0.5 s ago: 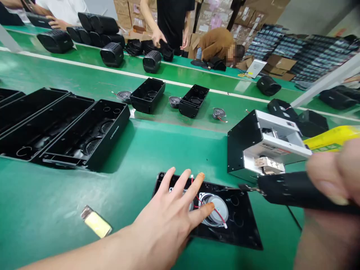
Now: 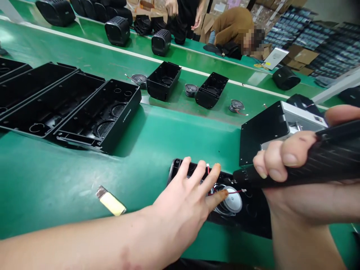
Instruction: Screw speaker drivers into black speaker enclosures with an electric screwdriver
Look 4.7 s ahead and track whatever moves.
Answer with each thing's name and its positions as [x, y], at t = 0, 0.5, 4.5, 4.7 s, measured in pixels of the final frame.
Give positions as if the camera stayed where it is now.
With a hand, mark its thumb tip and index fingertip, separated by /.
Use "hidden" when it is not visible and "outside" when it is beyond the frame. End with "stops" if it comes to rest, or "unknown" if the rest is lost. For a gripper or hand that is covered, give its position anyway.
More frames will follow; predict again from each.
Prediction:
black speaker enclosure with two drivers: [220, 199] [220, 200] [229, 200] [227, 200]
left hand: [205, 220]/[229, 191] [204, 220]/[229, 191] [197, 203]/[203, 182] [198, 204]/[202, 183]

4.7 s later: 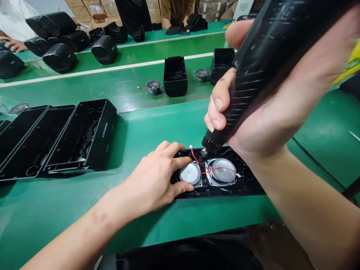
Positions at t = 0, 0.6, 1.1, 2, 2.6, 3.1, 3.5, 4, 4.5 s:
black electric screwdriver: [270, 60] [243, 72] [238, 60] hidden hidden hidden hidden [183, 71] [170, 73]
black speaker enclosure with two drivers: [215, 173] [214, 174] [214, 173] [209, 174] [214, 173] [212, 175] [210, 178] [204, 177] [203, 177]
left hand: [192, 186]/[192, 166] [192, 186]/[193, 164] [191, 185]/[191, 165] [193, 187]/[193, 162] [197, 214]/[194, 169] [191, 207]/[188, 178] [193, 215]/[189, 181] [194, 213]/[188, 180] [195, 212]/[189, 180]

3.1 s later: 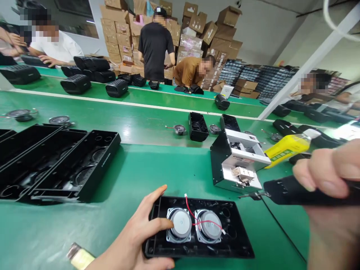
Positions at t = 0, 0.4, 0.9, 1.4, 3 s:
black electric screwdriver: [286, 157] [245, 161] [192, 168] [186, 168] [334, 140]
black speaker enclosure with two drivers: [197, 227] [195, 230] [190, 228] [190, 229] [183, 212]
left hand: [174, 264]/[175, 227] outside/[176, 230] outside/[176, 229] outside/[176, 229] [189, 248]/[191, 209]

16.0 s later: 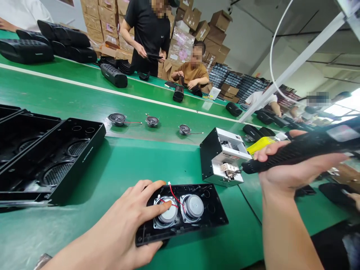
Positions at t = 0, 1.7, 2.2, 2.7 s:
left hand: [151, 236]/[173, 213] [212, 264]/outside outside [167, 248]/[175, 205]

